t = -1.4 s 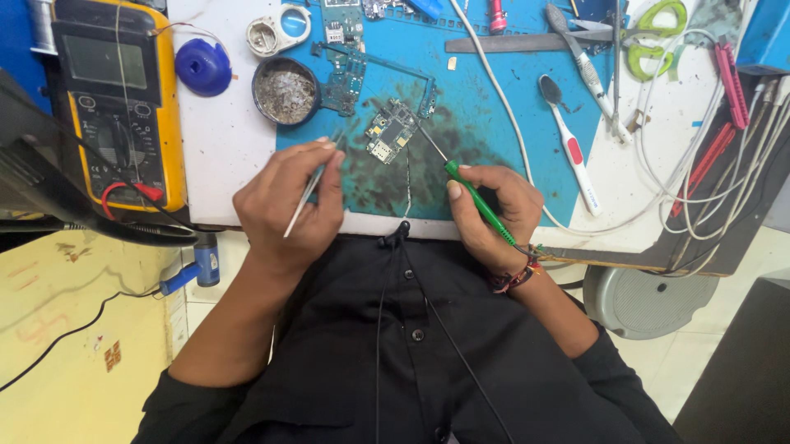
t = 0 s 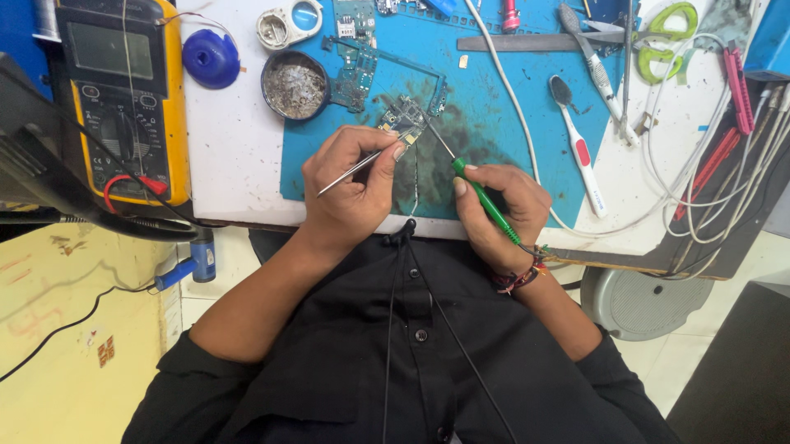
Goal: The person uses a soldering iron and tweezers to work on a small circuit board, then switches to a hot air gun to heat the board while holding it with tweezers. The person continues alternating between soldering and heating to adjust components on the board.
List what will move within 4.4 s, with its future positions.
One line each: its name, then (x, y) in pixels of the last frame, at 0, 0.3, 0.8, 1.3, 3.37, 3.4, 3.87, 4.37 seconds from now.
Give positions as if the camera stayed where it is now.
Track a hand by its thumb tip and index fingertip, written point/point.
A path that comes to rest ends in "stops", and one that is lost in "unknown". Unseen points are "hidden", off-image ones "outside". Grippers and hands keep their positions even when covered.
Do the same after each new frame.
green soldering iron: (474, 185) (479, 195) (482, 200) (484, 206) (479, 181) (478, 179) (477, 176) (486, 154)
metal tweezers: (363, 164) (367, 170) (370, 175) (369, 180) (369, 162) (369, 161) (366, 155) (357, 121)
small circuit board: (404, 125) (408, 131) (411, 136) (411, 140) (409, 123) (409, 122) (407, 117) (401, 90)
left hand: (398, 145)/(387, 141) (403, 152)/(392, 148) (406, 157)/(395, 153) (407, 160)/(396, 156) (406, 142)/(395, 137) (405, 142)/(395, 137) (400, 138)/(390, 133) (393, 99)/(384, 95)
right hand: (462, 182)/(470, 172) (465, 190)/(473, 181) (467, 193)/(476, 184) (468, 196)/(476, 186) (467, 177)/(474, 168) (467, 176)/(474, 168) (465, 175)/(472, 168) (474, 148)/(480, 140)

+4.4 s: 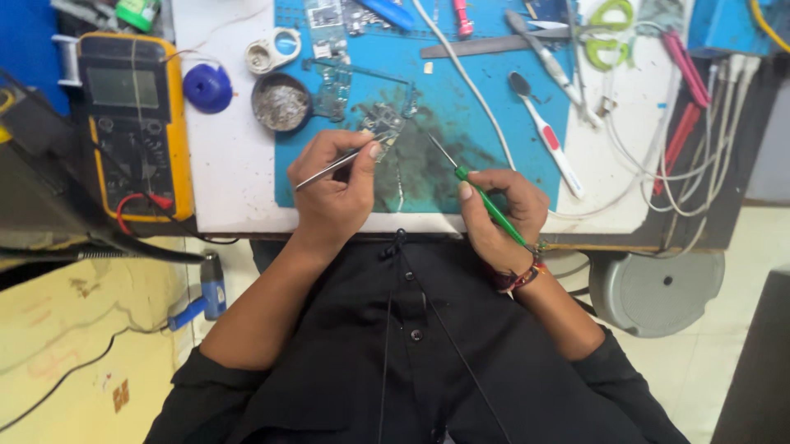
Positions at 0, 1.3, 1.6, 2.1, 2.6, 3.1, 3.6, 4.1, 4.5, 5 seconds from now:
green soldering iron: (478, 191) hidden outside outside outside outside hidden hidden hidden hidden
metal tweezers: (338, 164) (321, 13) (345, 31) (483, 70) (483, 49) outside outside outside outside outside
small circuit board: (383, 128) outside outside outside outside outside outside outside outside outside
teal cut-out circuit board with thin arm: (346, 74) (346, 74) (346, 74) (346, 74) (346, 74) outside outside outside outside outside
left hand: (374, 139)/(365, 135) outside (399, 22)/(380, 9) (404, 63)/outside (331, 2)/outside (357, 26)/outside (343, 30)/outside (343, 36)/outside (340, 33)/outside (331, 9)/outside

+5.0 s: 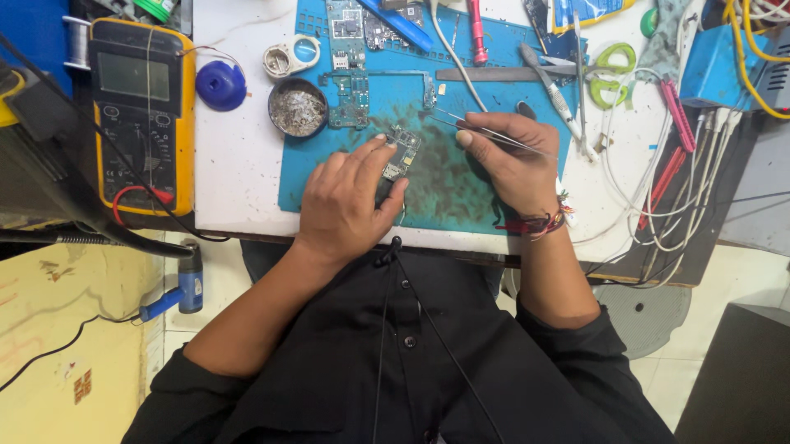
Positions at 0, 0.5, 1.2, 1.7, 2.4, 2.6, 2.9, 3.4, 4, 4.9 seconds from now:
metal tweezers: (491, 133) (494, 126) (498, 130) (493, 143) (496, 140) (497, 139) (498, 139) (507, 127) (507, 112) (420, 166)
small circuit board: (400, 153) (402, 143) (408, 132) (413, 126) (415, 125) (416, 118) (417, 117) (426, 109) (446, 161) (446, 161)
black and yellow hot air gun: (37, 117) (37, 117) (37, 117) (37, 117) (37, 117) (37, 117) (37, 117) (37, 117) (37, 117) (375, 116)
left hand: (401, 184)/(389, 146) (403, 175)/(391, 137) (409, 165)/(397, 128) (416, 160)/(405, 127) (420, 159)/(419, 119) (422, 157)/(426, 113) (424, 157)/(431, 114) (425, 146)/(425, 98) (140, 139)/(72, 122) (339, 180)/(314, 152)

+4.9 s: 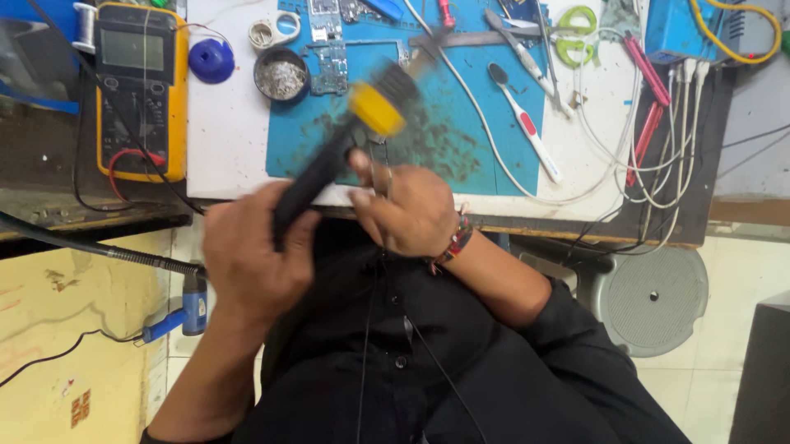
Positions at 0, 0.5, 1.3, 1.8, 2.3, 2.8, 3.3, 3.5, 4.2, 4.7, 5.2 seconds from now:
metal tweezers: (380, 191) (373, 188) (492, 149) (491, 164) (498, 194) stops
black and yellow hot air gun: (336, 150) (330, 140) (245, 48) (338, 61) (365, 85) (368, 85) (370, 86) (372, 88) stops
left hand: (307, 210)/(282, 186) (344, 212)/(313, 161) (277, 13)/(274, 52) (355, 2)/(356, 47) (385, 30)/(394, 65) (382, 25)/(387, 82) (385, 27)/(387, 82) (387, 29)/(391, 85) (393, 24)/(399, 76) stops
right hand: (361, 200)/(359, 187) (325, 151)/(327, 112) (481, 145)/(489, 112) (475, 174)/(478, 150) (475, 197)/(480, 182) stops

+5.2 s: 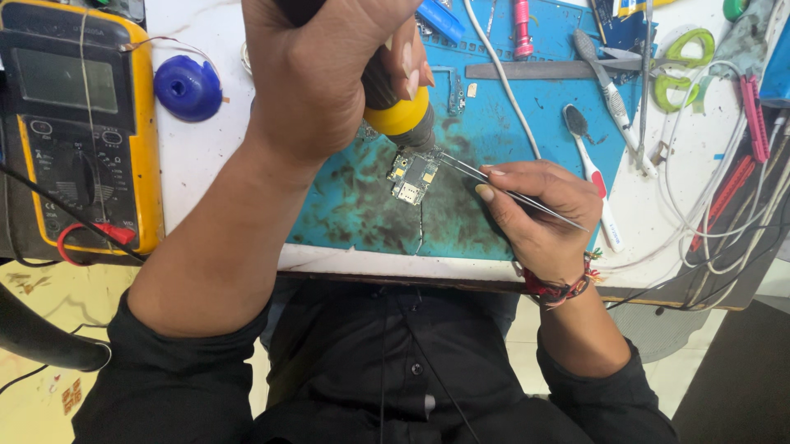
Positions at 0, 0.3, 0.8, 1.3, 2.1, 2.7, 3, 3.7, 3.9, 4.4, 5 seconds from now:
metal tweezers: (511, 191) (511, 192) (511, 190) (511, 192) (518, 187) (502, 186) (503, 187) (500, 186) stops
black and yellow hot air gun: (370, 68) (372, 69) (371, 67) (373, 68) (373, 67) (370, 48) (373, 49) (369, 50) stops
left hand: outside/(408, 54) outside/(410, 53) outside/(414, 45) outside/(422, 42) outside/(415, 51) outside/(408, 28) outside/(410, 32) outside/(407, 31) outside/(404, 37) outside/(413, 28) outside/(408, 22)
right hand: (485, 192)/(494, 177) (485, 192)/(494, 177) (485, 191)/(494, 176) (485, 192)/(494, 177) (489, 185)/(500, 169) (479, 182)/(489, 166) (477, 184)/(488, 170) (475, 182)/(485, 168) (474, 182)/(484, 168) stops

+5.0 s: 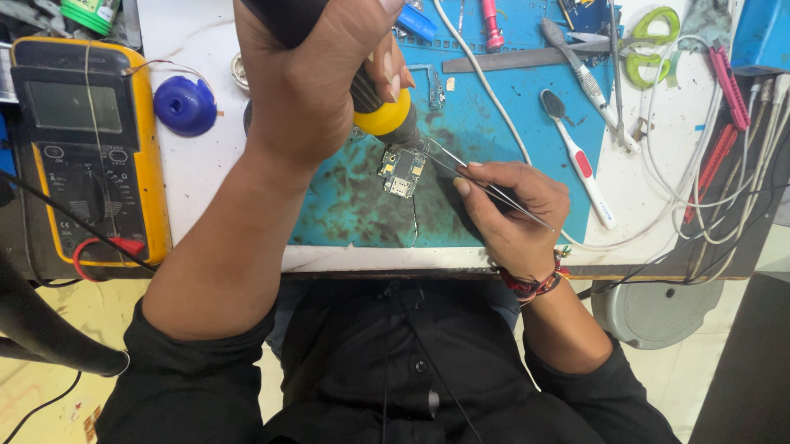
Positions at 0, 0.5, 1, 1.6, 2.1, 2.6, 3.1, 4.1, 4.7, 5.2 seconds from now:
black and yellow hot air gun: (352, 69) (348, 68) (349, 73) (348, 78) (351, 80) (350, 82) stops
left hand: outside/(390, 43) outside/(382, 52) (375, 1)/(381, 56) (376, 6)/(378, 63) (381, 10)/(382, 62) (378, 15)/(380, 65) (377, 18)/(375, 71) (377, 22)/(379, 70) stops

